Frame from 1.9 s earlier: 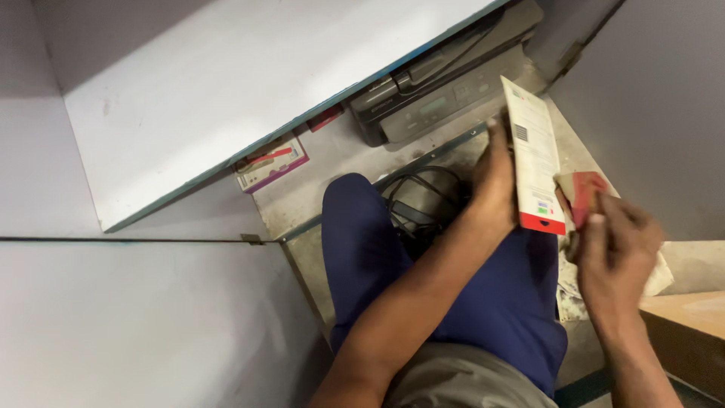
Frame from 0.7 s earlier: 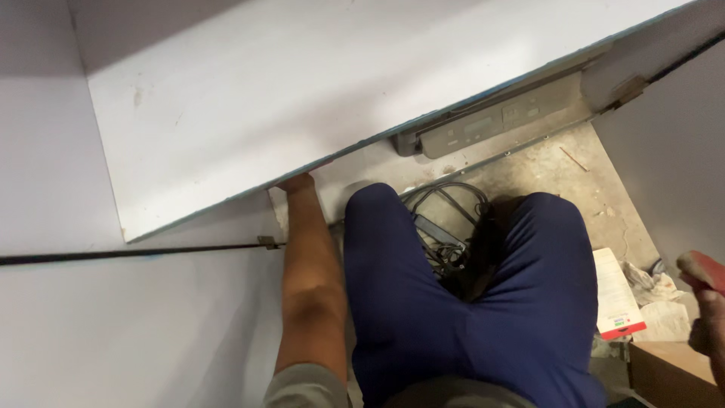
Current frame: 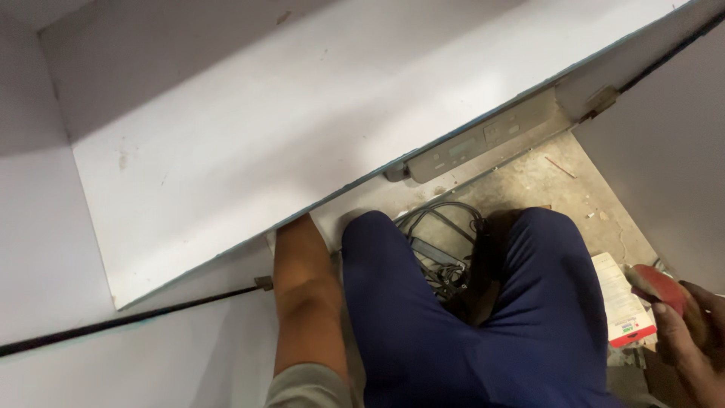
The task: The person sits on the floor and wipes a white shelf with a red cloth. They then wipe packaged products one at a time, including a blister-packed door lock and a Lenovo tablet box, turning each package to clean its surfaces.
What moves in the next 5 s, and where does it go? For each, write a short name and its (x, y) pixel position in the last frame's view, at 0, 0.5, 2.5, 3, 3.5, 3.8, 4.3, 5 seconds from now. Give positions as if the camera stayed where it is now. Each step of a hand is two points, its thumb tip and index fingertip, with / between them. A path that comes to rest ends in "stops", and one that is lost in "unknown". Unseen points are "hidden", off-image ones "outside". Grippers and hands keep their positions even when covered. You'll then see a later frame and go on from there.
red and beige cloth: (659, 289) (555, 273) (545, 254) (624, 211) (566, 272) (537, 281) (608, 171) (541, 228)
blister-packed phone charger: hidden (338, 197) (554, 268) (571, 289) (557, 217) (564, 232) (582, 304) (533, 234)
left hand: (275, 142)/(277, 134) (311, 204)/(310, 191) (543, 245)/(565, 212) (505, 251)/(558, 226) (497, 180)/(542, 134) (488, 189)/(552, 155) (535, 206)/(575, 188) (482, 227)/(511, 199)
right hand: (655, 305)/(675, 286) (559, 277)/(552, 258) (536, 289)/(562, 234) (626, 243)/(622, 217) (561, 309)/(568, 282) (550, 316)/(551, 280) (615, 238)/(626, 197) (534, 276)/(545, 221)

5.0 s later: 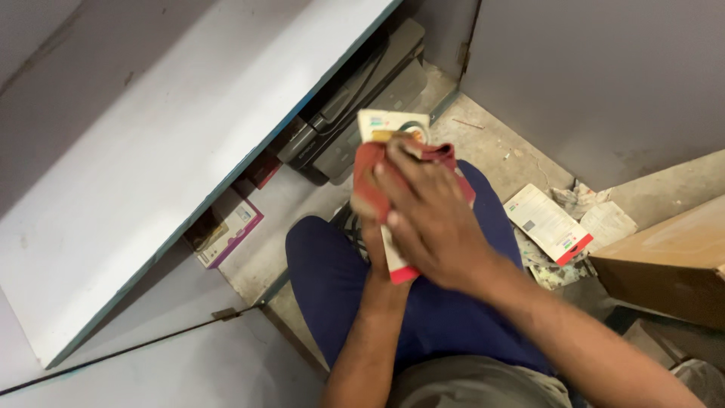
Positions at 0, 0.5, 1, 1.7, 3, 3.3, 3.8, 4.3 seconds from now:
red and beige cloth: (385, 179) (395, 186) (447, 223) (380, 243) (444, 141) (451, 218) hidden hidden
blister-packed phone charger: (399, 187) (376, 191) (417, 228) (420, 188) (419, 207) (420, 176) (499, 212) (577, 247)
left hand: (374, 197)/(397, 165) (368, 207)/(396, 166) (418, 203)/(396, 167) (383, 212)/(420, 186) (398, 207)/(419, 189) (402, 181)/(425, 170) (336, 187)/(336, 177) (187, 230)/(198, 220)
right hand: (395, 220)/(385, 172) (404, 227)/(421, 172) (461, 239)/(450, 194) (371, 312)/(344, 256) (453, 178)/(465, 124) (452, 230)/(468, 188) unknown

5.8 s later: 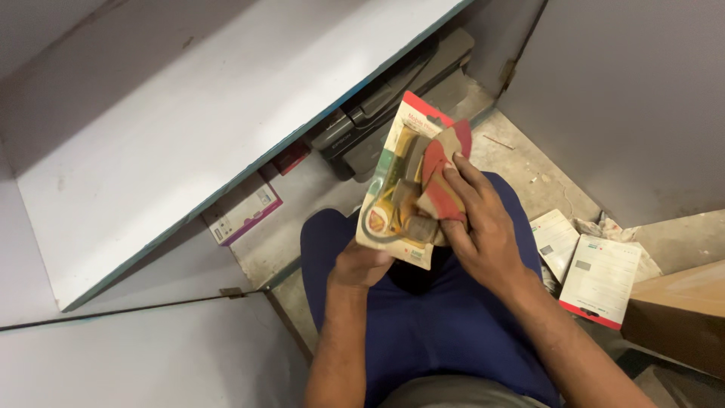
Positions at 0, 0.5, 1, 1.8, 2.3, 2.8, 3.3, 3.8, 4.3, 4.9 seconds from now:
red and beige cloth: (445, 172) (403, 225) (392, 215) (415, 188) (475, 147) (430, 171) (431, 159) (413, 283) (425, 266) (446, 238)
blister-packed phone charger: (406, 181) (393, 162) (405, 176) (431, 229) (407, 226) (418, 236) (399, 215) (373, 193) (383, 180) (381, 185)
left hand: (375, 256)/(401, 193) (369, 192)/(413, 166) (369, 190)/(414, 163) (403, 220)/(434, 199) (369, 225)/(428, 189) (373, 227)/(440, 199) (352, 210)/(392, 179) (334, 191)/(379, 146) (341, 174)/(391, 140) (334, 174)/(391, 142)
right hand: (448, 218)/(449, 169) (404, 281)/(391, 225) (387, 267)/(374, 226) (432, 191)/(421, 170) (470, 141)/(478, 132) (441, 174)/(445, 162) (439, 176)/(437, 155) (433, 271)/(420, 256) (436, 281)/(424, 267) (454, 259)/(442, 242)

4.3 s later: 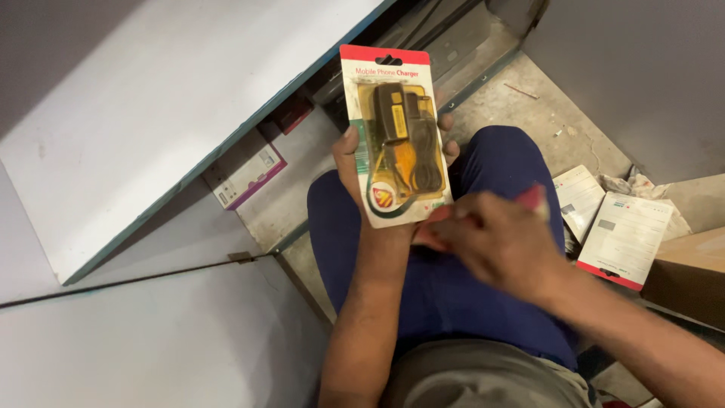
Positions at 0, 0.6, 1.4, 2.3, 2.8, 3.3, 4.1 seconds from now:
red and beige cloth: (439, 229) (463, 198) (442, 198) (468, 154) (403, 200) (443, 109) (388, 233)
blister-packed phone charger: (395, 135) (392, 141) (418, 164) (433, 200) (414, 163) (433, 199) (417, 173)
left hand: (347, 130)/(403, 88) (339, 130)/(404, 90) (384, 161)/(431, 139) (413, 186)/(451, 161) (361, 161)/(417, 128) (395, 186)/(433, 163) (375, 174)/(415, 152)
right hand: (452, 245)/(439, 230) (471, 221)/(458, 203) (463, 208)/(454, 188) (465, 143)/(451, 135) (427, 204)/(417, 163) (466, 89)/(446, 84) (392, 250)/(388, 204)

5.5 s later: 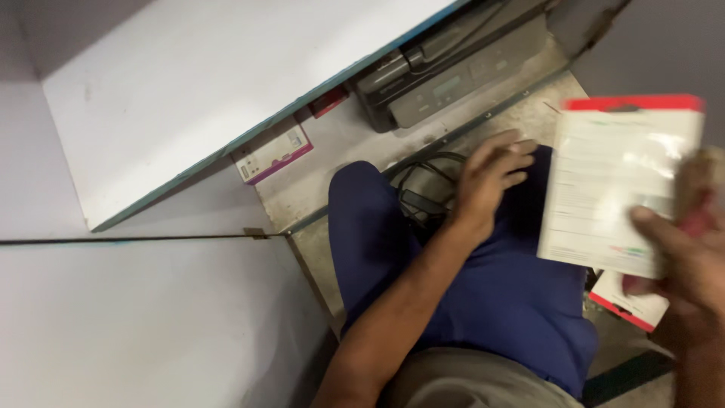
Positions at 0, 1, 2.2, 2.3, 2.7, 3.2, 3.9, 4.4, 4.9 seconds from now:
red and beige cloth: (697, 210) (660, 198) outside (627, 175) outside outside outside outside (668, 146)
blister-packed phone charger: (620, 185) outside stops
white and purple Lenovo tablet box: (273, 151) hidden (667, 206) (714, 214) (637, 200) (643, 210) outside (686, 214) (627, 52)
left hand: (500, 152)/(508, 137) (224, 117)/(240, 111) (586, 223)/(593, 168) (604, 228)/(613, 174) (534, 216)/(539, 170) (541, 230)/(552, 179) (641, 259)/(660, 208) (564, 247)/(565, 187) (497, 164)/(458, 113)
right hand: (628, 211)/(638, 188) (643, 215)/(645, 210) (707, 153)/outside (647, 194)/(676, 143) outside outside outside outside (694, 137)/(640, 107)

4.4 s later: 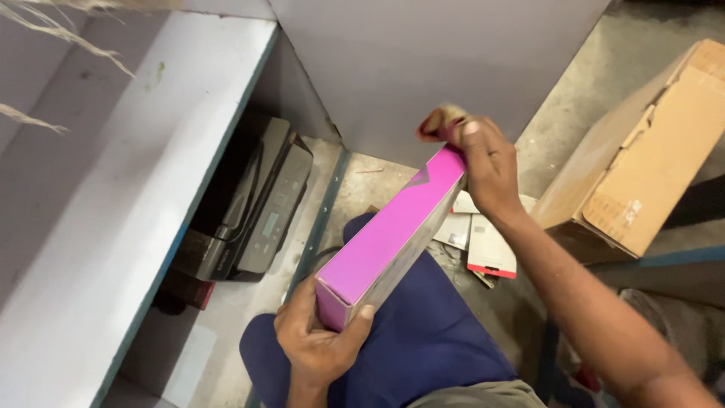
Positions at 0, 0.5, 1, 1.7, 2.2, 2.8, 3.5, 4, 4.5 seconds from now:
red and beige cloth: (444, 125) (388, 184) (377, 141) (329, 184) (310, 133) (273, 127) (400, 161) (293, 313) (253, 341)
white and purple Lenovo tablet box: (393, 236) (302, 174) (296, 193) (255, 211) (324, 243) (295, 241) (278, 189) (273, 220) (312, 233)
left hand: (360, 304)/(330, 268) (271, 295)/(234, 277) (242, 239)/(239, 218) (228, 265)/(227, 243) (306, 271)/(281, 241) (320, 308)/(275, 284) (232, 257)/(214, 236) (290, 260)/(327, 239) (354, 269)/(335, 239)
right hand: (478, 117)/(446, 128) (387, 177)/(361, 173) (377, 178)/(381, 160) (345, 221)/(328, 176) (317, 175)/(301, 126) (289, 129)/(269, 117) (406, 183)/(400, 194) (324, 325)/(292, 270) (278, 303)/(235, 259)

